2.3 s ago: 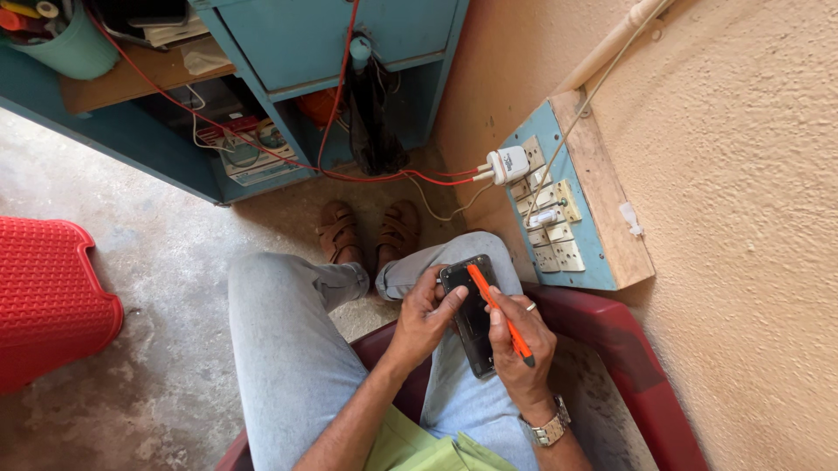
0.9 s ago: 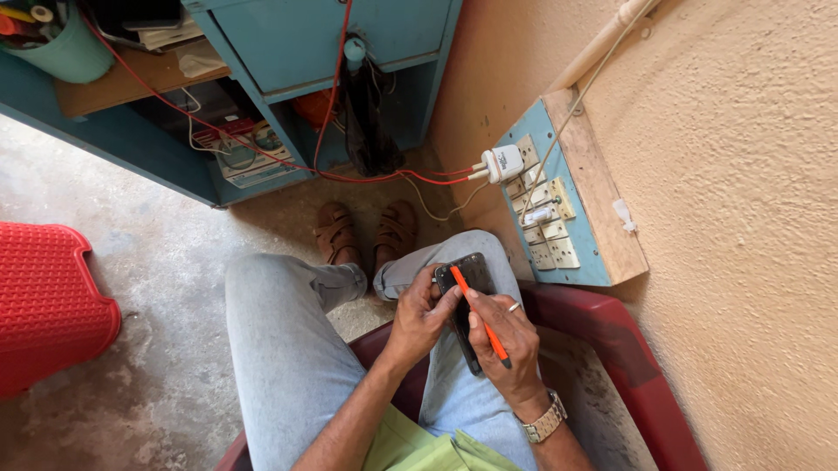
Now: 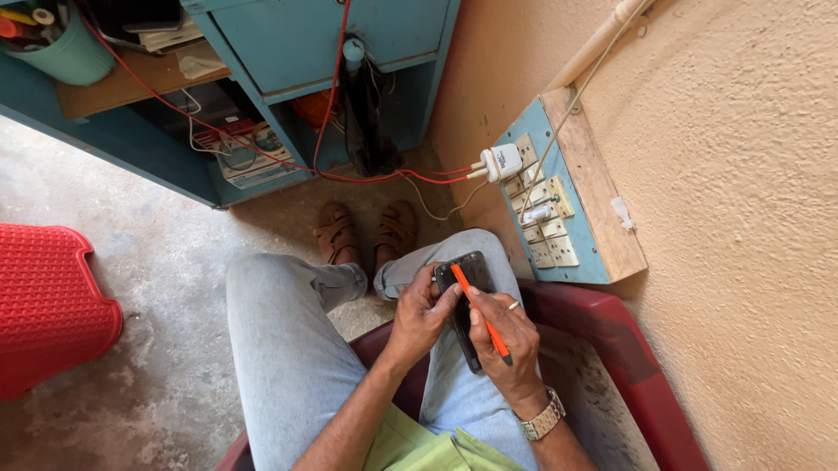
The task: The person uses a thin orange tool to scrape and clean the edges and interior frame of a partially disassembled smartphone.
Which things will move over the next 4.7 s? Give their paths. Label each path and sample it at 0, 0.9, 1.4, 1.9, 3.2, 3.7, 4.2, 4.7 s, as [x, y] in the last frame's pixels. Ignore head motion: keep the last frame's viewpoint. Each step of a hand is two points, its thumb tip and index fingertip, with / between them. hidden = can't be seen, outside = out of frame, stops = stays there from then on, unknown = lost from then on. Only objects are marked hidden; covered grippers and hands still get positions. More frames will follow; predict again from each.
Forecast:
orange utility knife: [482, 313] [488, 309] [497, 307] [499, 306] [484, 312] [479, 315] stops
right hand: [474, 310]/[474, 287] [484, 305]/[482, 284] [492, 301]/[490, 280] [495, 300]/[493, 278] [477, 308]/[479, 285] [472, 313]/[474, 291] [475, 310]/[475, 287] [469, 315]/[471, 291]

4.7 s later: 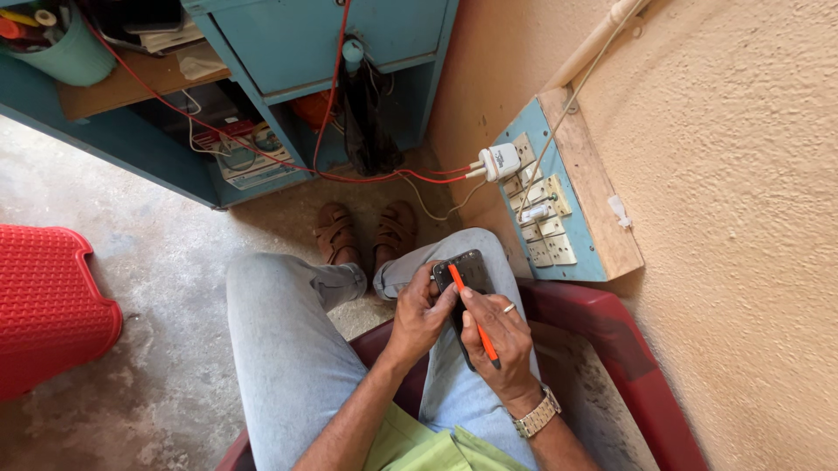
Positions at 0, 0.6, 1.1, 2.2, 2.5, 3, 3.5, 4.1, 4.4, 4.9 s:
black disassembled smartphone: [467, 307] [467, 308] [488, 330] [484, 337] [484, 336] [482, 336] [483, 336] [465, 313] stops
orange utility knife: [474, 314] [472, 314] [574, 319] [562, 334] [560, 334] [566, 335] [569, 335] [499, 304] stops
left hand: [455, 285]/[449, 266] [455, 285]/[449, 263] [468, 305]/[466, 282] [462, 303]/[465, 279] [463, 300]/[466, 280] [461, 299]/[465, 277] [460, 298]/[465, 277] [451, 283]/[450, 269] stops
right hand: [466, 314]/[467, 290] [464, 314]/[465, 289] [598, 331]/[583, 291] [582, 341]/[561, 303] [578, 340]/[558, 303] [586, 342]/[564, 304] [590, 341]/[565, 304] [495, 298]/[493, 276] stops

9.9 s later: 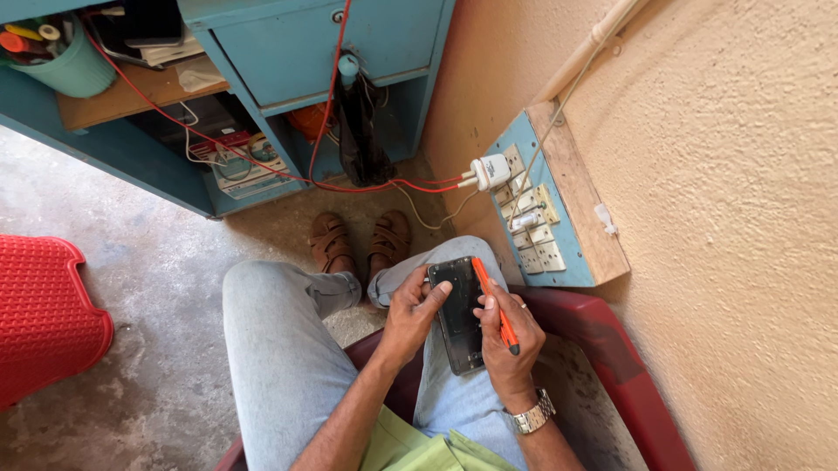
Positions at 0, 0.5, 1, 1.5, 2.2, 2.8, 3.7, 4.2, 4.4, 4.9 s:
black disassembled smartphone: [462, 315] [463, 315] [461, 315] [472, 300] [473, 300] [471, 299] [474, 301] [469, 284] stops
orange utility knife: [495, 305] [496, 305] [499, 308] [475, 308] [464, 313] [464, 311] [470, 319] [489, 311] [474, 315] [468, 317]
left hand: [447, 285]/[448, 271] [448, 285]/[447, 270] [443, 293]/[441, 277] [438, 291]/[438, 277] [438, 287]/[442, 275] [435, 289]/[439, 274] [439, 287]/[442, 276] [438, 289]/[433, 277] [437, 291]/[428, 267] [438, 291]/[430, 269]
right hand: [489, 298]/[489, 278] [489, 299]/[491, 278] [495, 300]/[494, 281] [473, 307]/[469, 284] [456, 312]/[456, 289] [457, 308]/[454, 286] [465, 315]/[466, 292] [485, 309]/[483, 287] [466, 313]/[468, 292] [460, 316]/[462, 294]

